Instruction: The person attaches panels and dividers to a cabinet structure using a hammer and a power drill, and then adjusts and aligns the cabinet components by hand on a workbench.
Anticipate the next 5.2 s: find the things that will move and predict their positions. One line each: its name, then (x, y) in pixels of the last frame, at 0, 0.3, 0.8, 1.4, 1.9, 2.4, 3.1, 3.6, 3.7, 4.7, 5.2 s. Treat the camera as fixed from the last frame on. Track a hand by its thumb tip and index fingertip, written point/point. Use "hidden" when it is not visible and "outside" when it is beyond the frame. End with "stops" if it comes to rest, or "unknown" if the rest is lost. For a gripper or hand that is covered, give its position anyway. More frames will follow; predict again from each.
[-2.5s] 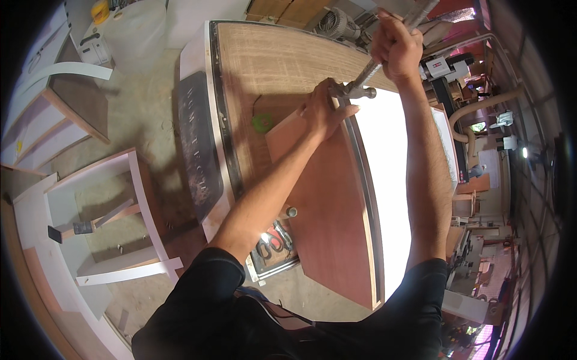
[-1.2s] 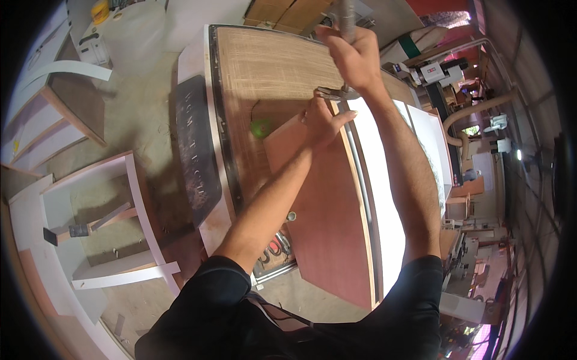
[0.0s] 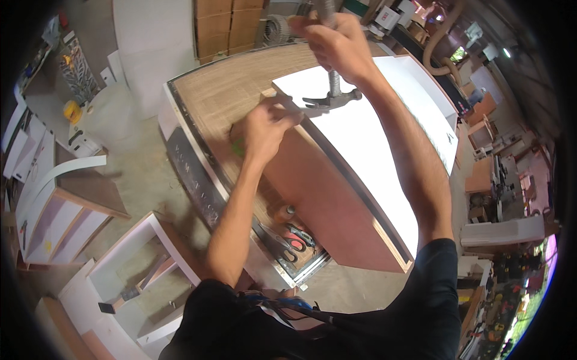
metal claw hammer: (334, 76) (255, 144) (306, 303) (326, 302) (301, 248) (293, 243) (280, 239) stops
left hand: (295, 115)/(289, 102) (211, 157)/(217, 146) (258, 286)/(261, 281) (272, 238)/(271, 232) (251, 89)/(252, 87) (266, 91)/(268, 92) (265, 91)/(268, 92) (265, 91)/(268, 91) (265, 90)/(268, 91) (250, 94)/(254, 92) (257, 91)/(259, 92)
right hand: (303, 22)/(299, 34) (316, 57)/(304, 86) (324, 321)/(313, 312) (333, 320)/(327, 292) (294, 271)/(295, 253) (283, 264)/(290, 248) (272, 260)/(278, 241) stops

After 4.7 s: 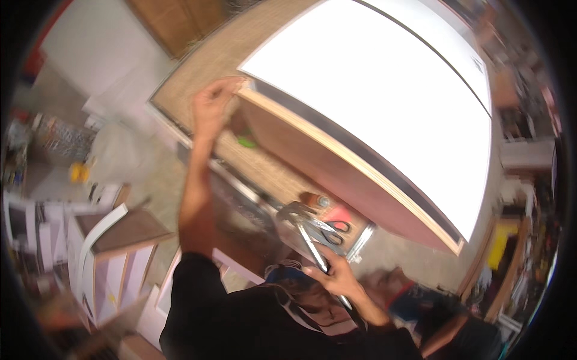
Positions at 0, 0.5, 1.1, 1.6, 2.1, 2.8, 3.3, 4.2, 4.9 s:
metal claw hammer: (311, 247) (309, 242) (308, 244) (305, 233) (283, 104) (279, 108) (281, 103) hidden (281, 106)
left hand: (235, 84)/(240, 80) (240, 81)/(244, 79) (240, 82)/(244, 79) (242, 83)/(245, 78) (243, 84)/(245, 77) (243, 84)/(246, 77) (240, 86)/(244, 76) (248, 89)/(247, 84) (247, 90)/(246, 81)
right hand: (306, 270)/(311, 244) (307, 268)/(312, 244) (305, 268)/(310, 244) (305, 256)/(309, 228) (268, 124)/(273, 89) (268, 124)/(269, 90) (269, 125)/(273, 93) unknown

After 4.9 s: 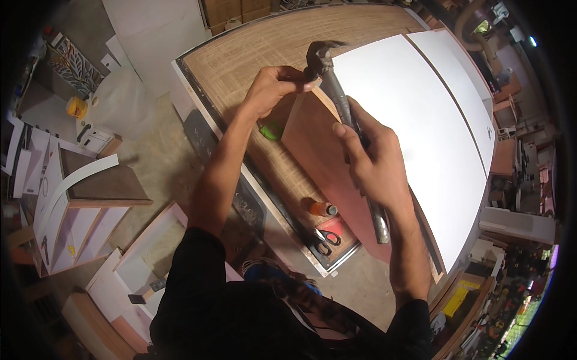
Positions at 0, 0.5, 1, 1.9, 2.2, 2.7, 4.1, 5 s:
metal claw hammer: (346, 115) (348, 117) (351, 110) (255, 149) (244, 104) (253, 117) stops
white cabinet panel: (426, 129) (426, 129) (426, 129) (426, 129) (426, 129) (426, 129) (448, 182) (445, 181)
left hand: (307, 87)/(307, 79) (308, 87)/(308, 74) (269, 128)/(269, 121) (241, 250)/(243, 251) (228, 264)/(233, 268) (273, 45)/(287, 44) (273, 56)/(282, 55) (283, 63)/(290, 65)
right hand: (341, 126)/(345, 99) (341, 125)/(347, 100) (347, 125)/(350, 103) (255, 153)/(253, 134) (237, 125)/(239, 121) (446, 281)/(449, 272) (429, 281)/(431, 272) (435, 283)/(436, 273)

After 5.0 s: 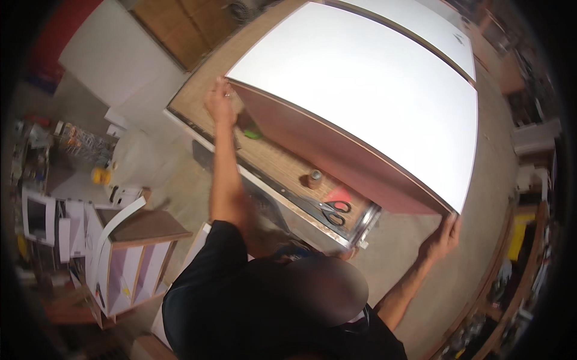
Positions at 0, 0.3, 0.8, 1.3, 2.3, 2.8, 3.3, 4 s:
white cabinet panel: (370, 90) (378, 90) (380, 99) (373, 89) (367, 88) (373, 96) (374, 85) (383, 113)
left hand: (216, 78)/(225, 77) (215, 76)/(220, 71) (215, 73)/(221, 67) (239, 42)/(229, 53) (251, 30)/(229, 37) (259, 39)/(249, 44) (236, 65)/(230, 73) (223, 55)/(206, 64)
right hand: (452, 215)/(452, 204) (439, 210)/(453, 203) (435, 206)/(455, 202) (467, 195)/(463, 175) (472, 181)/(466, 161) (464, 186)/(447, 176) (471, 187)/(461, 175) (464, 194)/(465, 168)

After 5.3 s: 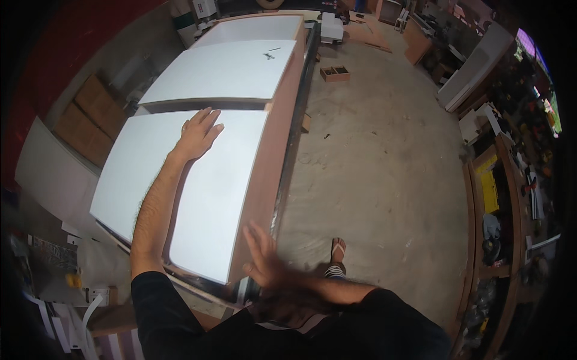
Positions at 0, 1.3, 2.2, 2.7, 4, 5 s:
white cabinet panel: (176, 184) (221, 122) stops
gray cordless drill: hidden (519, 144) (519, 144) hidden (413, 109) (336, 68)
left hand: (214, 128)/(210, 114) (415, 136)/(417, 133) (450, 146)/(447, 148) (463, 174)/(460, 178) (367, 74)/(361, 75) (276, 61)/(271, 63)
right hand: (248, 262)/(252, 228) (401, 161)/(400, 162) (494, 148)/(493, 148) (497, 132)/(497, 134) (408, 120)/(404, 117) (341, 79)/(337, 78)

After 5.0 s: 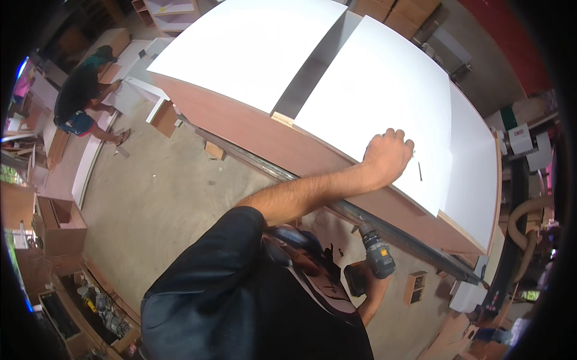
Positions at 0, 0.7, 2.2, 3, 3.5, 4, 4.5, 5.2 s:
gray cordless drill: (374, 258) (349, 229) (242, 46) (250, 44) (242, 45) (244, 41) (240, 41) (258, 39)
left hand: (400, 159)/(396, 149) (298, 69)/(302, 63) (281, 112)/(282, 107) (277, 114)/(280, 108) (277, 109)/(278, 106) (277, 110)/(278, 105) (276, 111)/(280, 105) (274, 111)/(274, 107)
right hand: (362, 265)/(367, 260) (342, 246)/(349, 231) (332, 72)/(331, 53) (341, 76)/(338, 57) (342, 67)/(338, 54) (343, 65)/(334, 49) (339, 63)/(324, 48) (334, 66)/(329, 52)

